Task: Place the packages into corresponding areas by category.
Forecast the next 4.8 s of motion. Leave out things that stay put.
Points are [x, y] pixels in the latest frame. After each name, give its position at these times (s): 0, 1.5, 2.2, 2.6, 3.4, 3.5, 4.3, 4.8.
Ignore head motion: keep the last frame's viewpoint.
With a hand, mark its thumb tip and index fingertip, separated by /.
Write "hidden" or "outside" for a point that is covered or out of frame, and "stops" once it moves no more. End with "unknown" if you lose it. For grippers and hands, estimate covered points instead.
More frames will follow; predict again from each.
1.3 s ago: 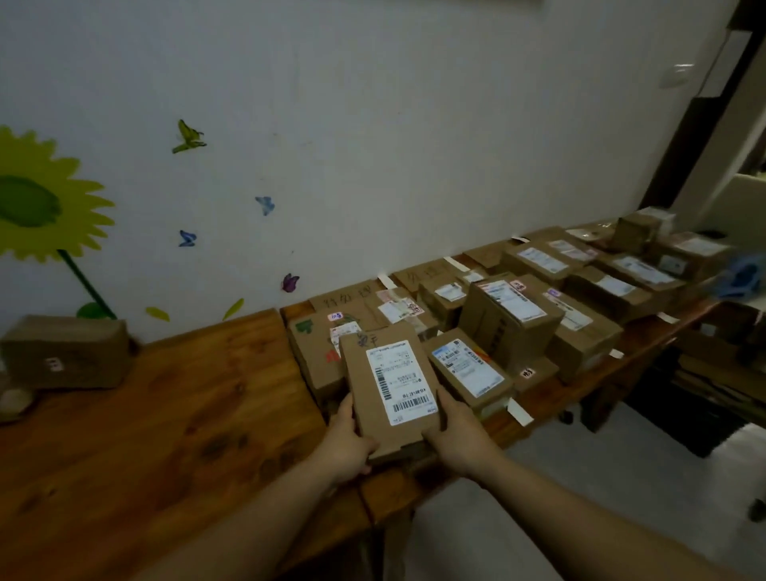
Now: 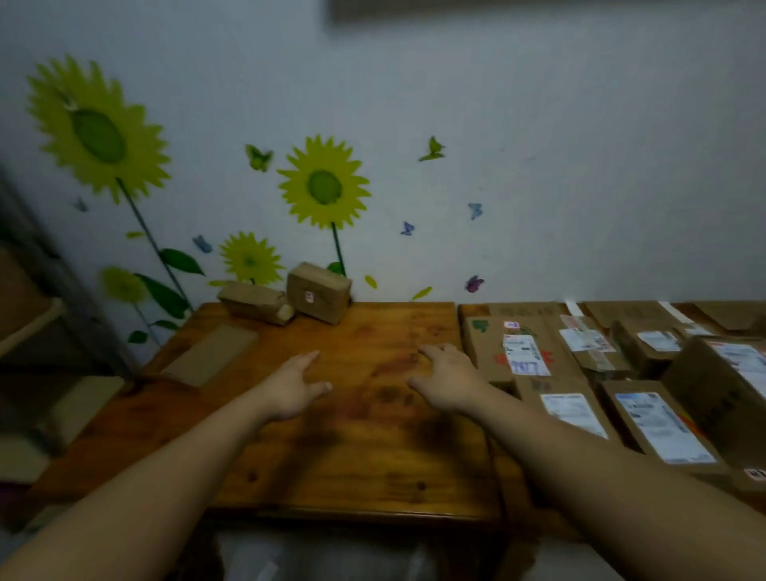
flat cardboard mailer box with label and handwriting: [209, 355] [203, 349] [173, 317] [204, 306] [308, 282] [320, 282] [446, 373] outside
left hand: [333, 381]/[317, 347] [189, 368]/[182, 367] [177, 323]/[182, 314] [197, 286]/[214, 297] [286, 315]/[287, 279] [293, 315]/[297, 283] [422, 394]/[415, 365] outside/[737, 444]
right hand: [404, 373]/[419, 345] [214, 372]/[231, 362] [212, 318]/[229, 302] [242, 309]/[256, 289] [350, 303]/[369, 279] [357, 313]/[386, 285] [451, 421]/[504, 373] outside

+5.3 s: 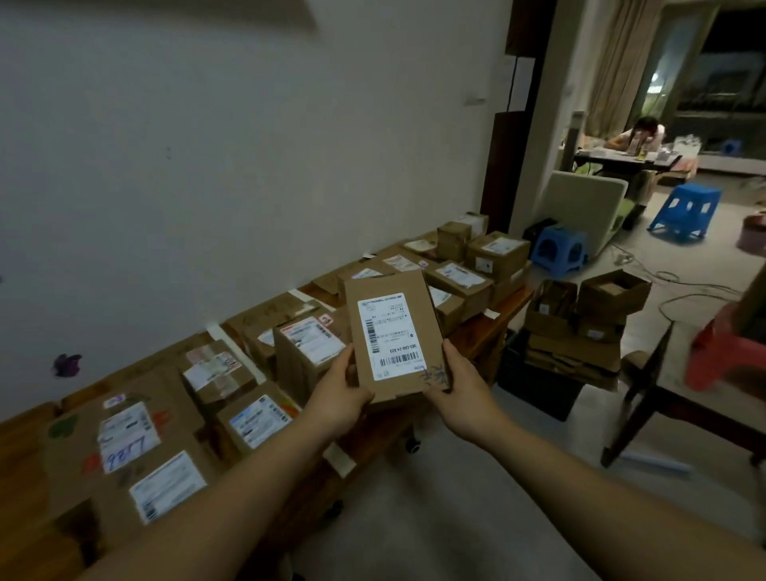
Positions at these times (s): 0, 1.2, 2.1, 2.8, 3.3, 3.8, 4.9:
flat cardboard mailer box with label and handwriting: [395, 335] [386, 328] stops
left hand: [381, 381]/[358, 333] [413, 354]/[389, 332] outside outside outside outside outside
right hand: [415, 376]/[426, 329] [420, 334]/[406, 322] [141, 400]/[130, 371] outside outside outside outside

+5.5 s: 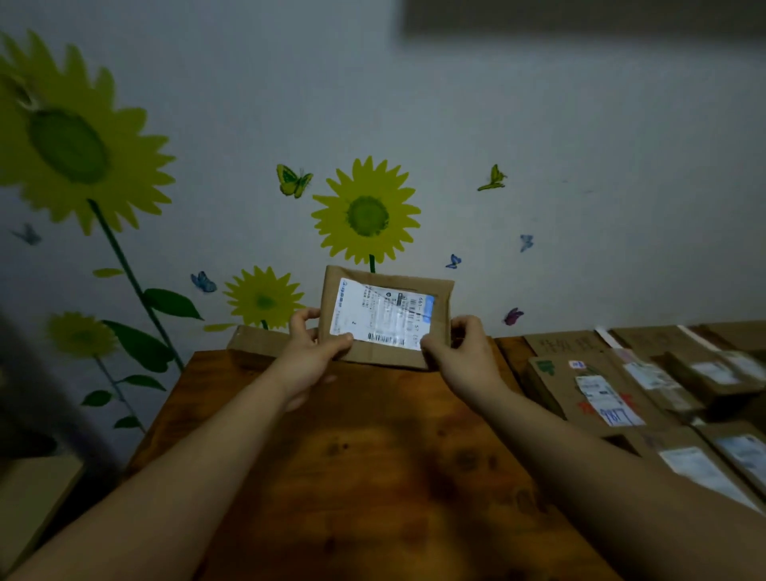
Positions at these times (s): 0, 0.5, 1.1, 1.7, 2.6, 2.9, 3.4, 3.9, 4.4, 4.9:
small cardboard box with blue-cornered label: [384, 317] [520, 367] outside outside [705, 357] [690, 369] [683, 369] stops
left hand: [349, 337]/[321, 310] [463, 330]/[451, 324] outside outside [721, 378]/[684, 348] [721, 388]/[699, 367] [675, 389]/[645, 361] [444, 439]/[404, 405] [339, 400]/[306, 372] [256, 357]/[230, 338]
right hand: [424, 338]/[442, 327] [586, 401]/[600, 385] outside outside [744, 379]/[732, 357] [723, 388]/[702, 363] [701, 371]/[687, 357] [505, 418]/[490, 385] [393, 381]/[388, 351] [318, 349]/[318, 338]

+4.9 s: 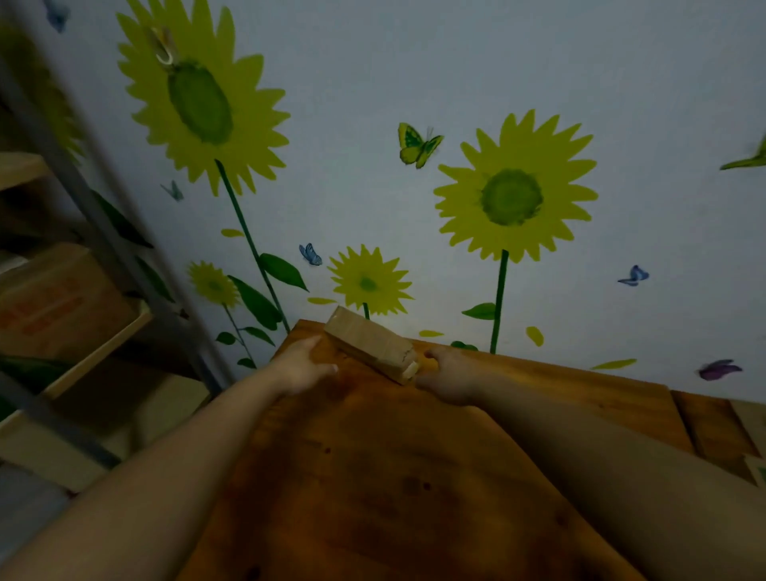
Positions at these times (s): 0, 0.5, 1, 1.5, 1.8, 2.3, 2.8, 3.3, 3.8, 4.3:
crumpled taped parcel with greenish label: [372, 345] [374, 349] [381, 362] [453, 320] [573, 350] outside hidden outside outside outside
left hand: [339, 365]/[318, 332] [345, 327]/[330, 302] [340, 325]/[332, 329] [408, 316]/[383, 297] [511, 382]/[495, 310] outside unknown
right hand: [411, 373]/[415, 354] [382, 354]/[414, 333] [411, 357]/[414, 358] [519, 341]/[523, 302] [682, 389]/[720, 358] outside unknown

